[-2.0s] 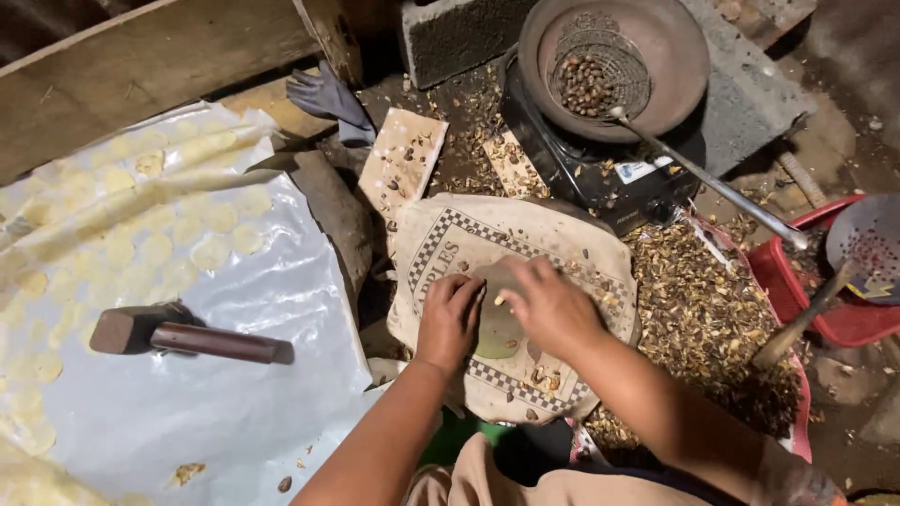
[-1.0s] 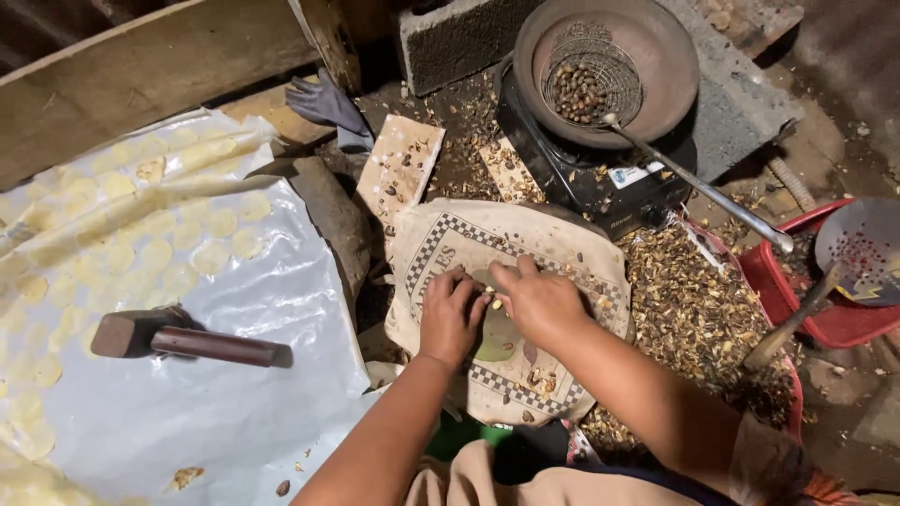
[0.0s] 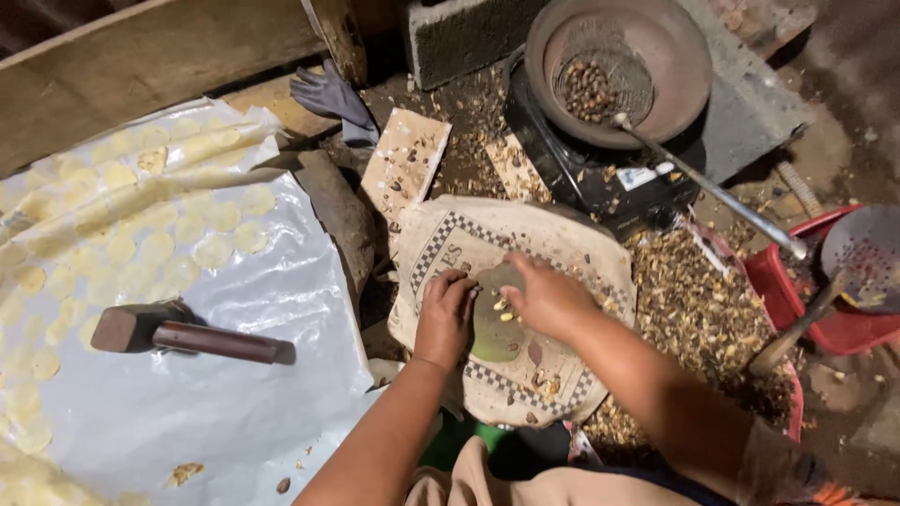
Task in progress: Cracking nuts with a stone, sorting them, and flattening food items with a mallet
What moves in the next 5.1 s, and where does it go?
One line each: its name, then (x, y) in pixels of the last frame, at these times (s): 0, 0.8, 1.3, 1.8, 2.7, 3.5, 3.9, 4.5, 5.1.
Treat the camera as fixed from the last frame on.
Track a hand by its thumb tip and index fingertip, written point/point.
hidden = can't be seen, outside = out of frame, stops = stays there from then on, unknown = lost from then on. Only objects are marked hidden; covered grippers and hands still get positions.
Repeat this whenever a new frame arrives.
round grey stone: (508, 277) (505, 282) (476, 283) (490, 285) (551, 254) stops
handful of pale shelled kernels: (503, 311) (503, 311) (503, 311) (503, 311) (503, 311) (503, 311) (496, 299) (444, 332) (436, 327)
left hand: (477, 296)/(476, 287) (481, 292)/(474, 266) (503, 337)/(457, 282) (504, 342)/(459, 281) (492, 342)/(468, 290) (477, 323)/(476, 310) (480, 346)/(486, 338) (441, 305)/(449, 314) (432, 303)/(449, 296)
right hand: (507, 298)/(504, 265) (503, 298)/(504, 266) (483, 302)/(476, 268) (488, 308)/(485, 276) (524, 297)/(527, 282) (530, 326)/(525, 320) (505, 316)/(503, 307) (492, 305)/(495, 295) (488, 301)/(489, 287)

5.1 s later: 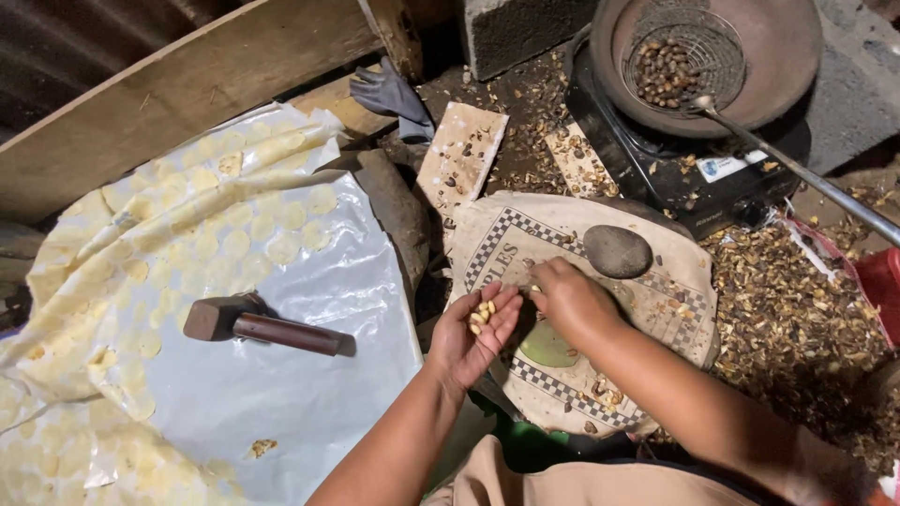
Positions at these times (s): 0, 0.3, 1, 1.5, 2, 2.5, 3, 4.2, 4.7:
mallet with brown handle: (247, 325) (247, 325) (247, 317) (292, 183) (322, 220) (312, 219) (304, 224) (327, 248) (289, 197)
left hand: (477, 293)/(494, 286) (396, 247)/(421, 248) (203, 287)/(210, 278) (306, 231)/(303, 228) (250, 249)/(253, 242) (288, 232)/(273, 210) (248, 264)/(244, 260) (224, 280)/(219, 269) (283, 262)/(281, 246)
right hand: (535, 293)/(537, 278) (540, 253)/(537, 243) (241, 340)/(263, 314) (273, 210)/(313, 230) (315, 235)/(352, 222) (308, 234)/(345, 229) (296, 245)/(334, 232) (327, 270)/(360, 256) (304, 228)/(331, 230)

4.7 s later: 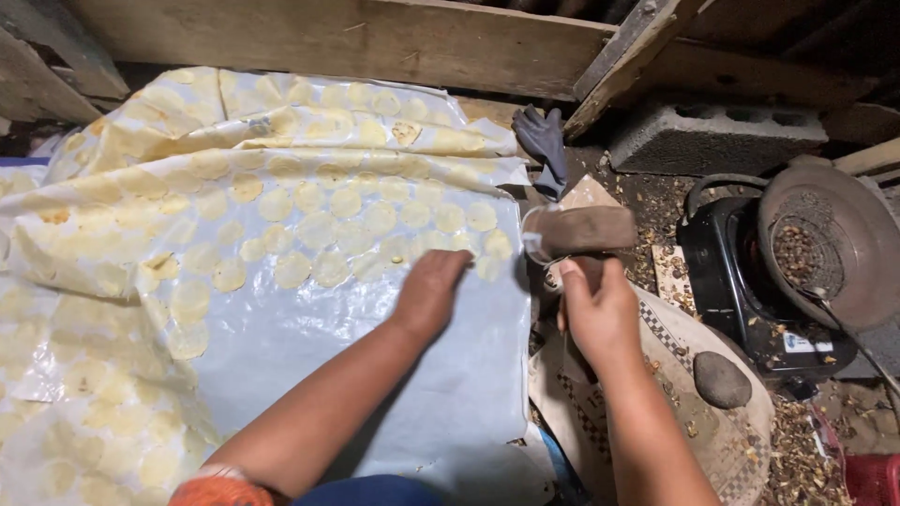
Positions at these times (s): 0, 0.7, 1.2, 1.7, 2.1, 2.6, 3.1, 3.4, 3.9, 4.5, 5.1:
mallet with brown handle: (582, 246) (539, 256) (507, 282) (479, 284) (488, 293) (490, 306) (491, 294) (499, 242) (525, 250) (502, 274) (490, 331)
left hand: (462, 275)/(469, 260) (406, 272)/(404, 262) (442, 281)/(442, 274) (427, 292)/(425, 283) (428, 293)/(430, 283) (440, 319)/(449, 305) (394, 310)/(406, 301) (403, 302)/(406, 300) (451, 292)/(451, 287) (419, 308)/(413, 300) (376, 265)/(370, 255)
right hand: (562, 274)/(576, 286) (511, 281)/(538, 288) (495, 297)/(521, 297) (466, 311)/(494, 307) (503, 325)/(520, 307) (634, 377)/(636, 370) (479, 317)/(506, 304) (488, 269)/(513, 271) (502, 280)/(525, 288) (483, 292)/(512, 293) (484, 351)/(497, 352)

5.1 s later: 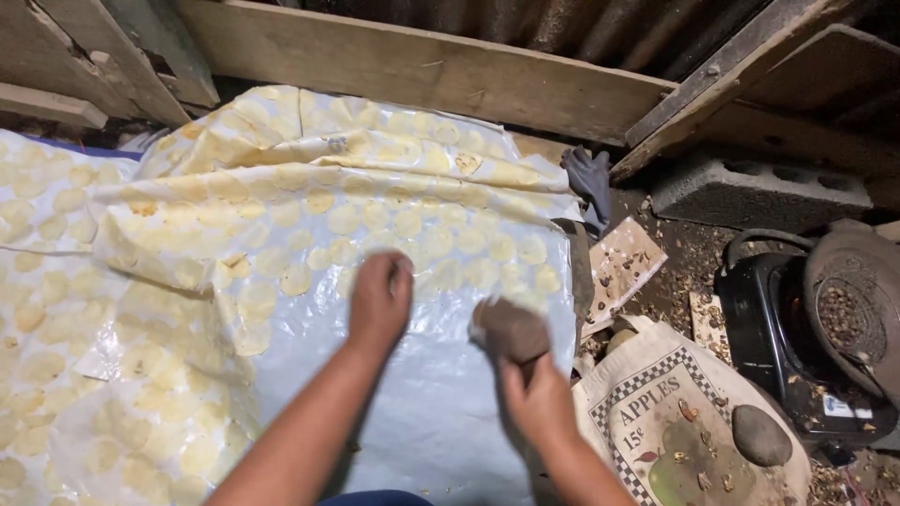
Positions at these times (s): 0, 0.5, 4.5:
mallet with brown handle: (515, 344) (457, 342) (435, 321)
left hand: (409, 271)/(404, 260) (388, 230)/(366, 183) (685, 449)/(669, 431)
right hand: (507, 364)/(519, 367) (456, 365)/(475, 337) (892, 336)/(880, 329)

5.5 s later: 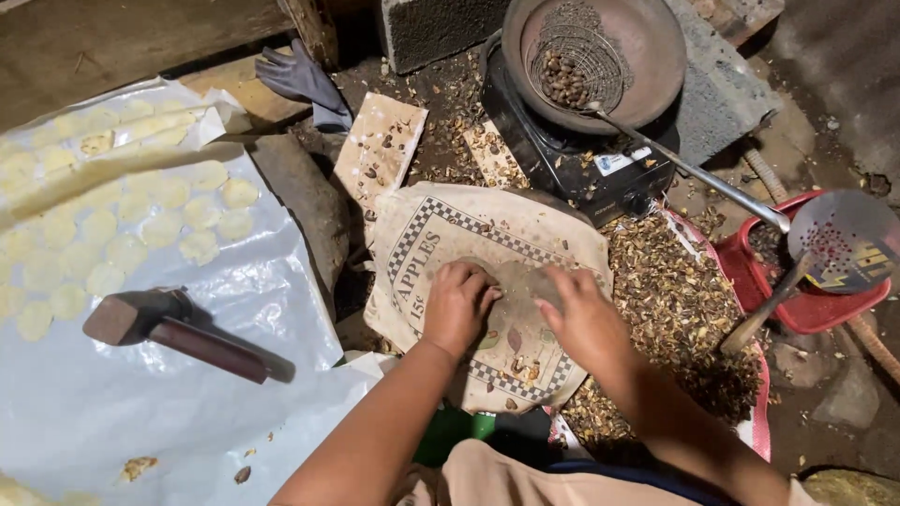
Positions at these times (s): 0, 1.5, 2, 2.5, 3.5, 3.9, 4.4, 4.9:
round grey stone: (546, 288) (521, 276) (495, 268) (504, 259) (489, 253) (489, 245) (491, 271) (485, 250)
left hand: (498, 293)/(491, 287) (490, 282)/(484, 269) (468, 277)/(469, 264) (464, 286)/(470, 268) (457, 274)/(456, 259) (453, 274)/(452, 255) (466, 278)/(458, 270) (450, 273)/(450, 263)
right hand: (540, 303)/(544, 269) (519, 295)/(518, 258) (496, 282)/(494, 250) (504, 275)/(509, 238) (490, 268)/(493, 239) (489, 262)/(497, 231) (493, 289)/(494, 255) (485, 269)/(487, 237)

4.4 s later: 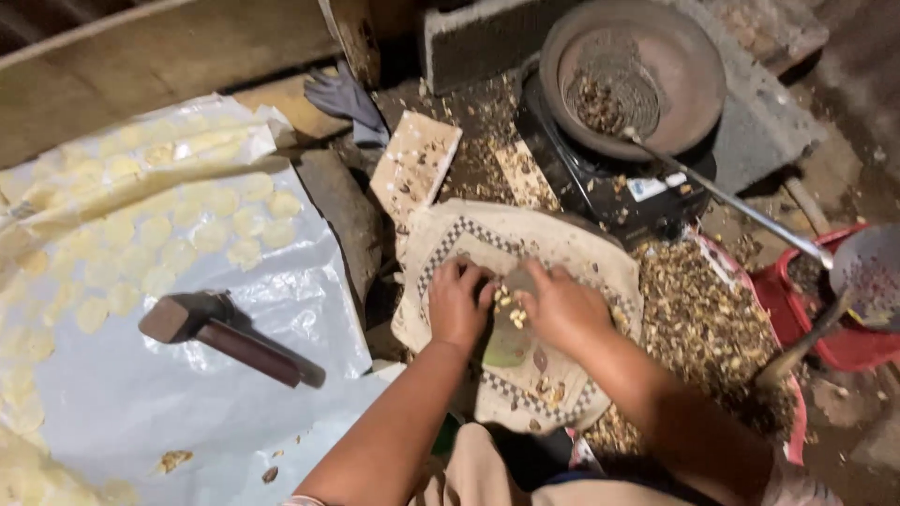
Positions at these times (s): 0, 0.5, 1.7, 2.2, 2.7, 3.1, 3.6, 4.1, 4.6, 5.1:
round grey stone: (522, 280) (517, 260) (506, 260) (507, 265) (480, 253) (484, 261) (494, 271) (579, 274) (599, 276) (599, 276)
handful of roasted nuts: (512, 309) (512, 309) (512, 309) (512, 309) (512, 309) (512, 309) (512, 309) (512, 309) (512, 309) (548, 296)
left hand: (495, 287)/(487, 278) (480, 280)/(480, 271) (489, 310)/(452, 266) (497, 317)/(454, 266) (500, 320)/(452, 268) (498, 317)/(453, 265) (497, 318)/(453, 265) (498, 317)/(451, 265) (488, 313)/(465, 266) (501, 304)/(504, 297)
right hand: (522, 298)/(525, 265) (515, 278)/(518, 247) (507, 280)/(507, 248) (507, 278)/(507, 252) (484, 274)/(485, 239) (484, 279)/(483, 244) (497, 286)/(490, 256) (566, 307)/(569, 260) (499, 282)/(500, 282) (520, 318)/(517, 306)

